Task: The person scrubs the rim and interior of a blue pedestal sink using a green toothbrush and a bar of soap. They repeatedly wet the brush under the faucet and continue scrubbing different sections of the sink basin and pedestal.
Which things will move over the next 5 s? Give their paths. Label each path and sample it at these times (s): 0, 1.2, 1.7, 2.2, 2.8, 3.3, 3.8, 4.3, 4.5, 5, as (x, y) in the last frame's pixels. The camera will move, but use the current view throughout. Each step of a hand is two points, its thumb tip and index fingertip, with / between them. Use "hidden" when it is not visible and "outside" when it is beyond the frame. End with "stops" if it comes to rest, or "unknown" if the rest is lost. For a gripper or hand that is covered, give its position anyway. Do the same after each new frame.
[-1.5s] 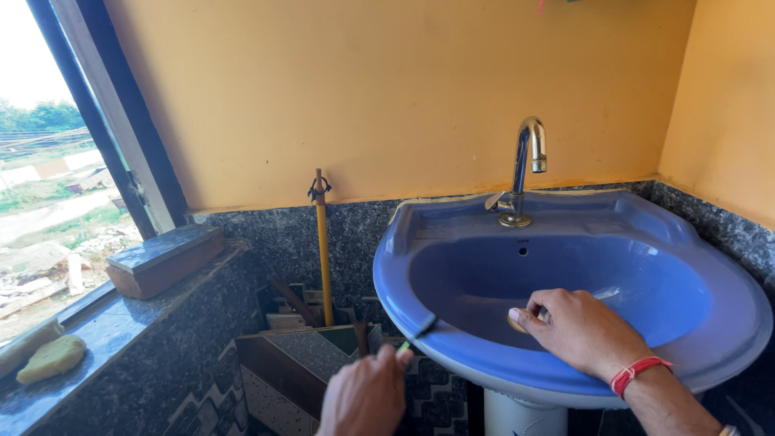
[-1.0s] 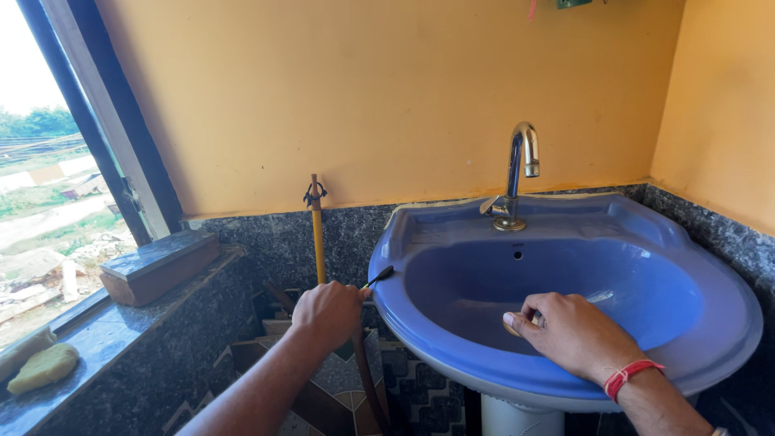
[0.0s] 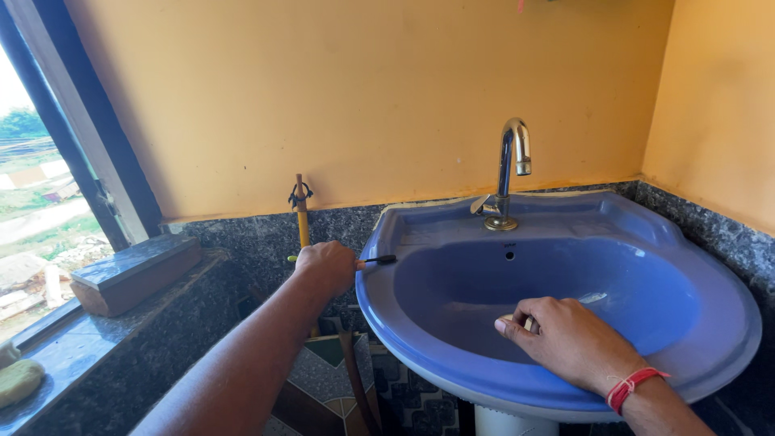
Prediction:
green and black toothbrush: (362, 262) (341, 283) (342, 306) (343, 292) (346, 282) (379, 337) (345, 287) (377, 331) (346, 297) (356, 324)
left hand: (350, 270)/(342, 275) (340, 287)/(330, 297) (342, 310)/(334, 329) (343, 297)/(335, 318) (337, 290)/(329, 299) (356, 350)/(351, 353) (340, 298)/(327, 308) (359, 347)/(361, 350) (342, 310)/(330, 322) (356, 328)/(331, 353)

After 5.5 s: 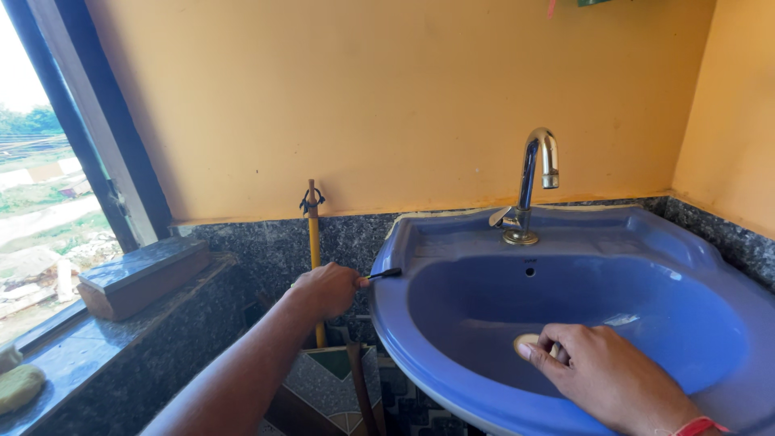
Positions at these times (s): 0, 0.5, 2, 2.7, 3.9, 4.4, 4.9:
green and black toothbrush: (368, 277) (367, 289) (402, 301) (414, 273) (412, 295) (412, 289) (423, 276)
left hand: (363, 280)/(357, 287) (360, 292)/(351, 301) (405, 294)/(365, 299) (413, 270)/(394, 251) (411, 293)/(386, 284) (406, 288)/(384, 286) (422, 276)/(402, 254)

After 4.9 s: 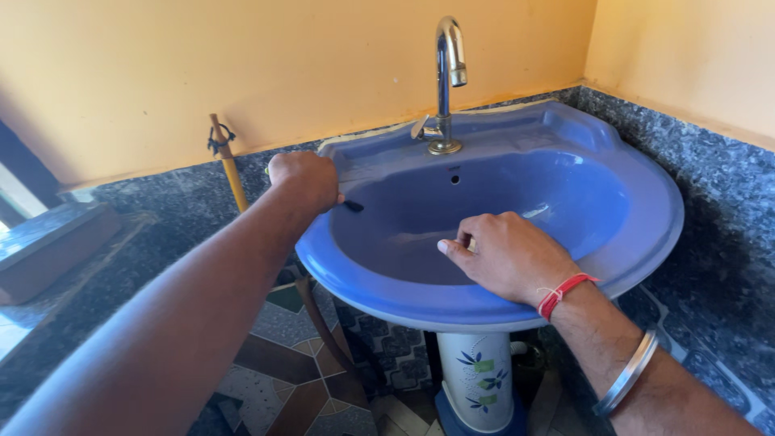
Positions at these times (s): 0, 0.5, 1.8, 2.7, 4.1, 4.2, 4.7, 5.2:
green and black toothbrush: (345, 202) (323, 233) (348, 243) (361, 268) (358, 249) (361, 233) (361, 212) (348, 251)
left hand: (342, 202)/(320, 183) (313, 233)/(290, 234) (338, 227)/(326, 220) (377, 282)/(349, 271) (343, 227)/(339, 225) (348, 207)/(345, 205) (354, 202)/(349, 187) (342, 245)/(331, 223)

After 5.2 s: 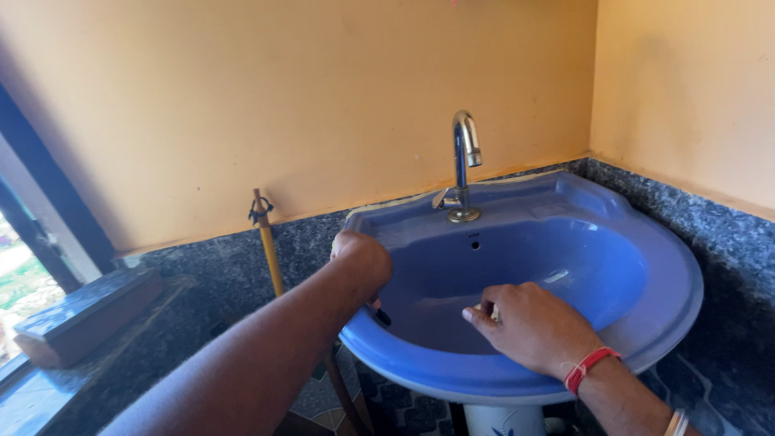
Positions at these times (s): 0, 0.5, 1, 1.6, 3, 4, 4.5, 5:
green and black toothbrush: (374, 309) (418, 259) (376, 294) (401, 294) (410, 278) (377, 305) (435, 377) (532, 228)
left hand: (369, 303)/(359, 282) (413, 257)/(402, 245) (373, 294)/(358, 268) (392, 269)/(389, 260) (404, 270)/(399, 255) (373, 310)/(340, 318) (432, 367)/(456, 373) (456, 217)/(450, 212)
right hand: (467, 311)/(490, 323) (464, 309)/(487, 318) (468, 310)/(491, 321) (466, 310)/(487, 321) (464, 311)/(488, 324) (473, 304)/(495, 315) (525, 391)/(514, 370) (543, 246)/(549, 260)

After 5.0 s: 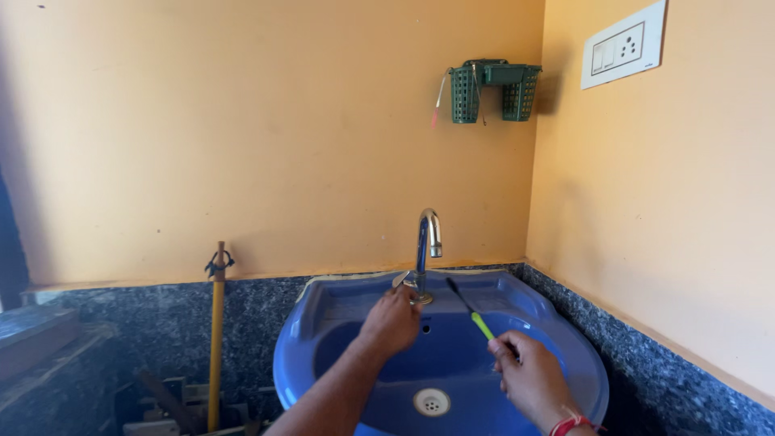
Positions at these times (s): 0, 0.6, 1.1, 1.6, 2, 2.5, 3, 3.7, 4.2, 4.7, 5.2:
green and black toothbrush: (481, 325) (466, 348) (462, 351) (458, 349) (462, 349) (469, 349) (479, 339) (526, 361) outside outside outside
left hand: (417, 304)/(412, 299) (406, 275)/(392, 288) (393, 268)/(378, 280) (394, 272)/(386, 286) (396, 275)/(386, 286) (397, 278)/(389, 286) (387, 290)/(393, 281) (443, 378)/(429, 359) (533, 422)/(517, 402) (508, 411)/(480, 411) (574, 421)/(551, 402)
right hand: (488, 341)/(492, 354) (480, 364)/(487, 372) (479, 371)/(481, 372) (475, 365)/(475, 371) (483, 366)/(482, 374) (492, 368)/(487, 374) (493, 359)/(496, 364) (551, 382)/(550, 368) outside outside outside

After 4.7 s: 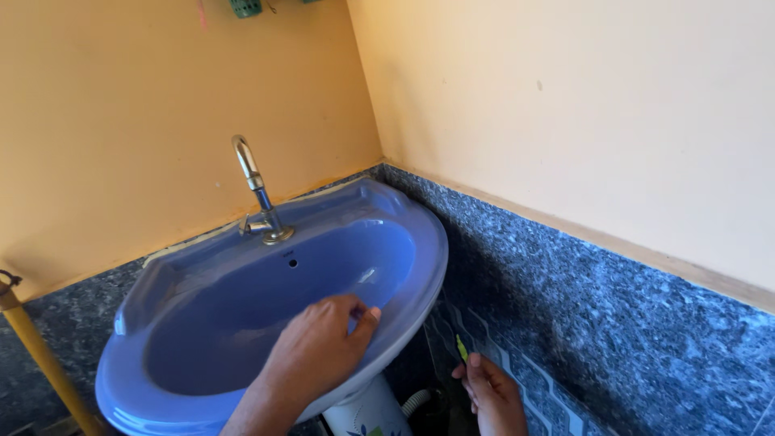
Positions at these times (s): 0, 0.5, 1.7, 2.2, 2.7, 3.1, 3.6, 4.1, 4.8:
green and black toothbrush: (463, 350) (463, 350) (476, 322) (472, 346) (478, 317) (476, 309) (451, 360) (458, 352) (439, 373)
left hand: (374, 314)/(359, 321) (436, 302)/(424, 291) (444, 307)/(432, 297) (445, 301)/(434, 289) (444, 297)/(429, 291) (442, 298)/(429, 291) (443, 296)/(432, 288) (441, 302)/(431, 291) (436, 307)/(425, 295)
right hand: (475, 358)/(458, 378) (472, 349)/(456, 369) (482, 323)/(467, 345) (474, 355)/(461, 373) (479, 317)/(467, 335) (478, 310)/(465, 328) (455, 363)/(445, 386) (460, 360)/(452, 380) (441, 372)/(428, 389)

